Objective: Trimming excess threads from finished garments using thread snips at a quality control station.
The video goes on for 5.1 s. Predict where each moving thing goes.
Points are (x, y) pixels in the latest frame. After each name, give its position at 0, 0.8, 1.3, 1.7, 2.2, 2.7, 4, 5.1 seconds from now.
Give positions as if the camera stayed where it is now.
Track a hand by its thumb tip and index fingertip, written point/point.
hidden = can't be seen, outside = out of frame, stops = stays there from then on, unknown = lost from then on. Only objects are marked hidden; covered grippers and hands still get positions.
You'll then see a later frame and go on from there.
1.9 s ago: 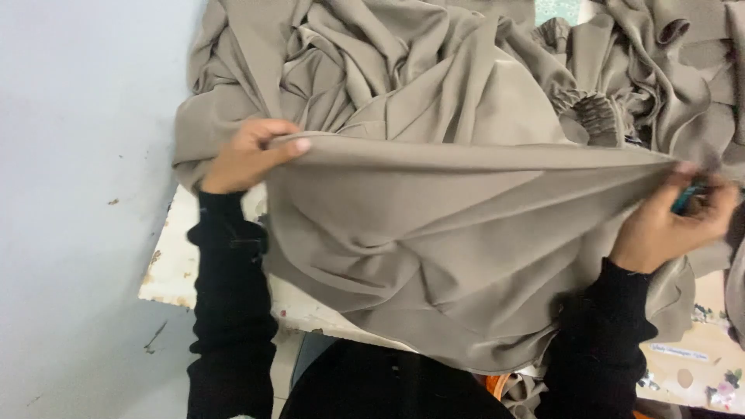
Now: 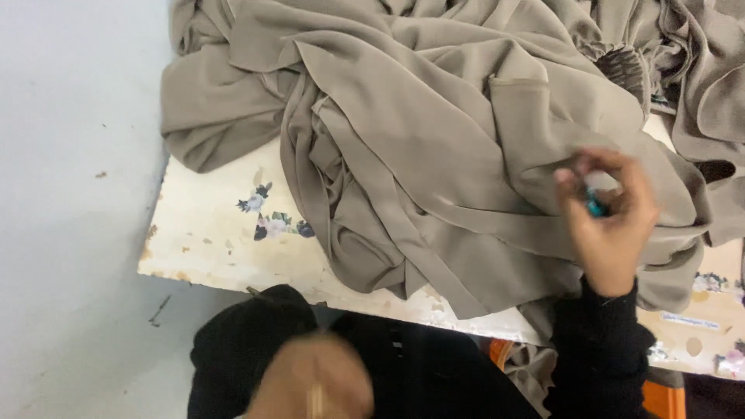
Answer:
teal thread snips: (591, 200) (467, 195) (381, 162) (485, 206) (523, 233) (668, 202) (578, 173) (600, 81)
taupe garment with elastic waistband: (477, 175) (452, 173) (454, 177) (454, 177) (469, 167) (421, 144) (443, 155) (444, 213)
left hand: (349, 414)/outside (365, 416)/outside (367, 396)/(360, 409) (358, 353)/(357, 365) (378, 111)/(418, 92) (9, 30)/outside (408, 234)/(439, 231) (423, 256)/(417, 222)
right hand: (564, 171)/(582, 157) (424, 196)/(433, 147) (356, 176)/(346, 150) (452, 236)/(461, 191) (537, 218)/(539, 192) (653, 168)/(678, 150) (538, 166)/(569, 135) (574, 80)/(584, 70)

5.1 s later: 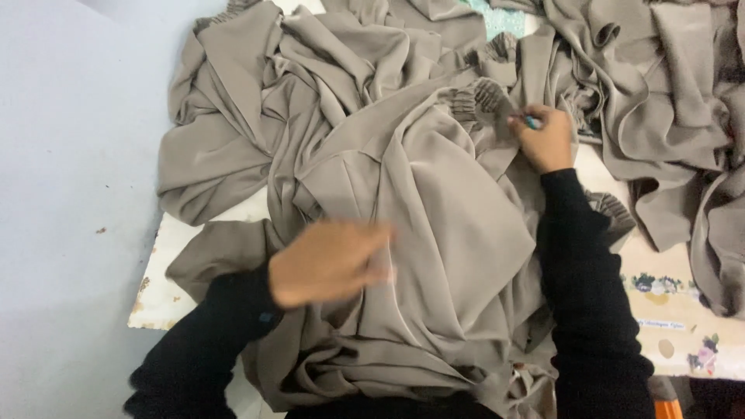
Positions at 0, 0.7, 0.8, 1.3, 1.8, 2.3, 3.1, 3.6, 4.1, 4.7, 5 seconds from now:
teal thread snips: (530, 121) (488, 171) (483, 170) (478, 183) (479, 211) (454, 214) (461, 218) (459, 227) (460, 239) (541, 174) (539, 175)
taupe garment with elastic waistband: (419, 244) (405, 270) (405, 270) (407, 270) (396, 267) (400, 261) (398, 264) (397, 280) (394, 281) (402, 260) (402, 264)
left hand: (393, 275)/(387, 247) (421, 180)/(436, 177) (416, 179)/(426, 185) (417, 188)/(426, 189) (418, 202)/(411, 208) (423, 199)/(416, 209) (415, 207)/(414, 226) (413, 245)/(421, 244) (417, 239)/(415, 242) (376, 159)/(363, 187) (364, 175)/(392, 170)
right hand: (508, 122)/(516, 114) (456, 172)/(464, 153) (453, 178)/(480, 140) (459, 181)/(465, 174) (460, 216)/(471, 197) (454, 216)/(463, 209) (449, 218)/(460, 209) (439, 225)/(470, 213) (436, 243)/(457, 215) (510, 199)/(523, 150) (508, 178)/(505, 182)

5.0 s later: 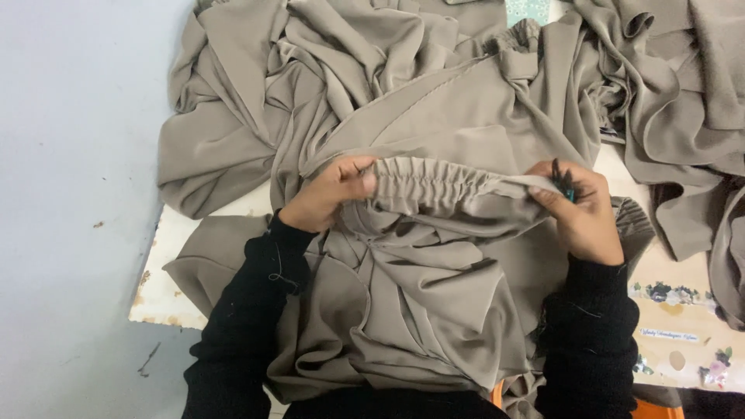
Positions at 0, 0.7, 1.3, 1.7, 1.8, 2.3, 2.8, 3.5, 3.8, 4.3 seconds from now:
teal thread snips: (563, 184) (540, 185) (510, 221) (515, 198) (512, 210) (501, 204) (543, 181) (457, 205) (446, 206) (446, 199)
left hand: (378, 183)/(406, 175) (414, 220)/(417, 176) (411, 210)/(408, 164) (421, 214)/(466, 182) (414, 210)/(471, 168) (423, 198)/(456, 163) (426, 215)/(410, 183) (419, 212)/(403, 197) stops
right hand: (529, 186)/(526, 189) (510, 170)/(534, 143) (479, 202)/(475, 209) (479, 196)/(506, 170) (482, 205)/(504, 196) (456, 227)/(482, 152) (506, 174)/(517, 169) (442, 207)/(448, 192) (440, 206)/(441, 199) (443, 197)/(444, 190)

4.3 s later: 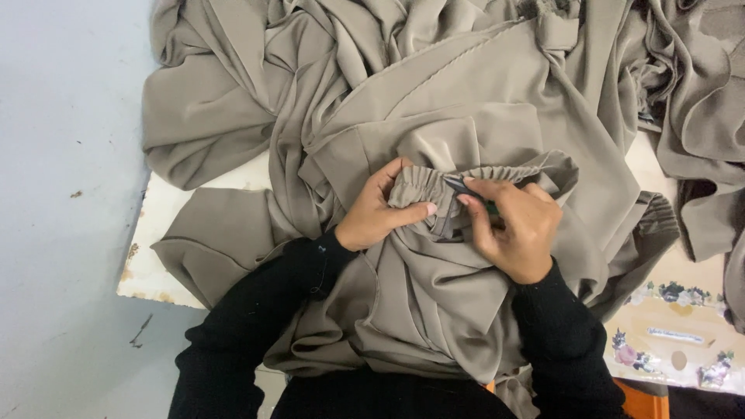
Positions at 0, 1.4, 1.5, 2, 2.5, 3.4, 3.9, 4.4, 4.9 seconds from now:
teal thread snips: (468, 192) hidden hidden (476, 208) (486, 209) (495, 256) (464, 209) (461, 215) (528, 212)
left hand: (435, 209)/(423, 188) (433, 198)/(423, 184) (432, 199)/(422, 184) (438, 211)/(425, 184) (435, 206)/(429, 181) (422, 195)/(420, 172) (426, 202)/(424, 172) (433, 207)/(427, 179) (440, 212)/(445, 177)
right hand: (464, 189)/(467, 182) (482, 201)/(464, 202) (490, 205)/(464, 201) (465, 217)/(472, 197) (477, 214)/(486, 198) (461, 253)/(456, 256) (471, 208)/(468, 195) (466, 213)/(467, 202) (483, 214)/(503, 165)

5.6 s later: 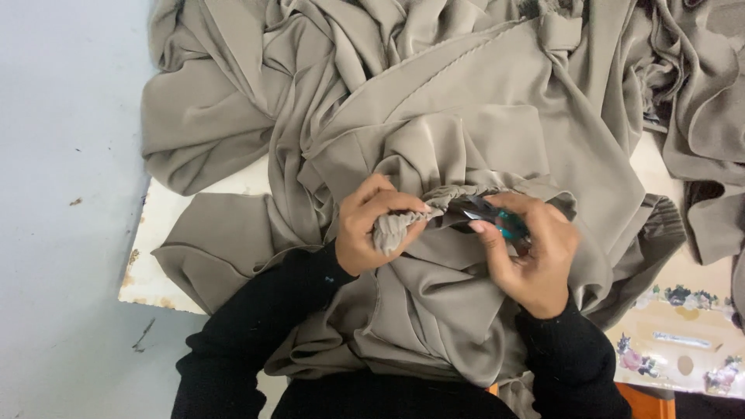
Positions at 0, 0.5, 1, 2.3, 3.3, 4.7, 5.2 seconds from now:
teal thread snips: (496, 219) (482, 226) (491, 248) (494, 278) (600, 170) (455, 225) (483, 231)
taupe garment with elastic waistband: (425, 265) (427, 270) (434, 278) (423, 278) (439, 264) (420, 273) (426, 272)
left hand: (423, 206)/(428, 208) (443, 234)/(441, 236) (427, 263)/(431, 277) (404, 242)/(408, 258) (408, 188)/(416, 172) (437, 234)/(431, 157) (426, 222)/(434, 170)
right hand: (474, 217)/(492, 201) (474, 221)/(484, 216) (477, 258)/(482, 238) (447, 311)/(494, 254) (572, 150)/(589, 135) (448, 225)/(457, 216) (470, 225)/(482, 214)

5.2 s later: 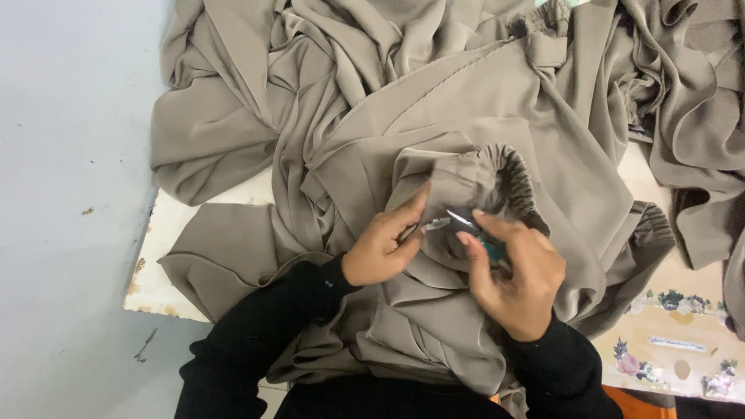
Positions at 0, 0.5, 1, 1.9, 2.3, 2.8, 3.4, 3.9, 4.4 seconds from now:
teal thread snips: (477, 235) (478, 230) (497, 241) (478, 246) (518, 228) (540, 154) (462, 217) (471, 230) (499, 216)
left hand: (424, 229)/(431, 179) (427, 235)/(452, 204) (407, 226)/(440, 241) (421, 233)/(424, 241) (439, 241)/(414, 229) (417, 213)/(433, 175) (406, 199)/(413, 158) (397, 187)/(412, 155) (409, 204)/(395, 173)
right hand: (465, 230)/(476, 219) (470, 223)/(480, 216) (463, 257)/(467, 239) (459, 245)/(467, 231) (480, 219)/(489, 206) (514, 150)/(532, 137) (438, 224)/(457, 200) (443, 236)/(463, 207) (480, 223)/(478, 241)

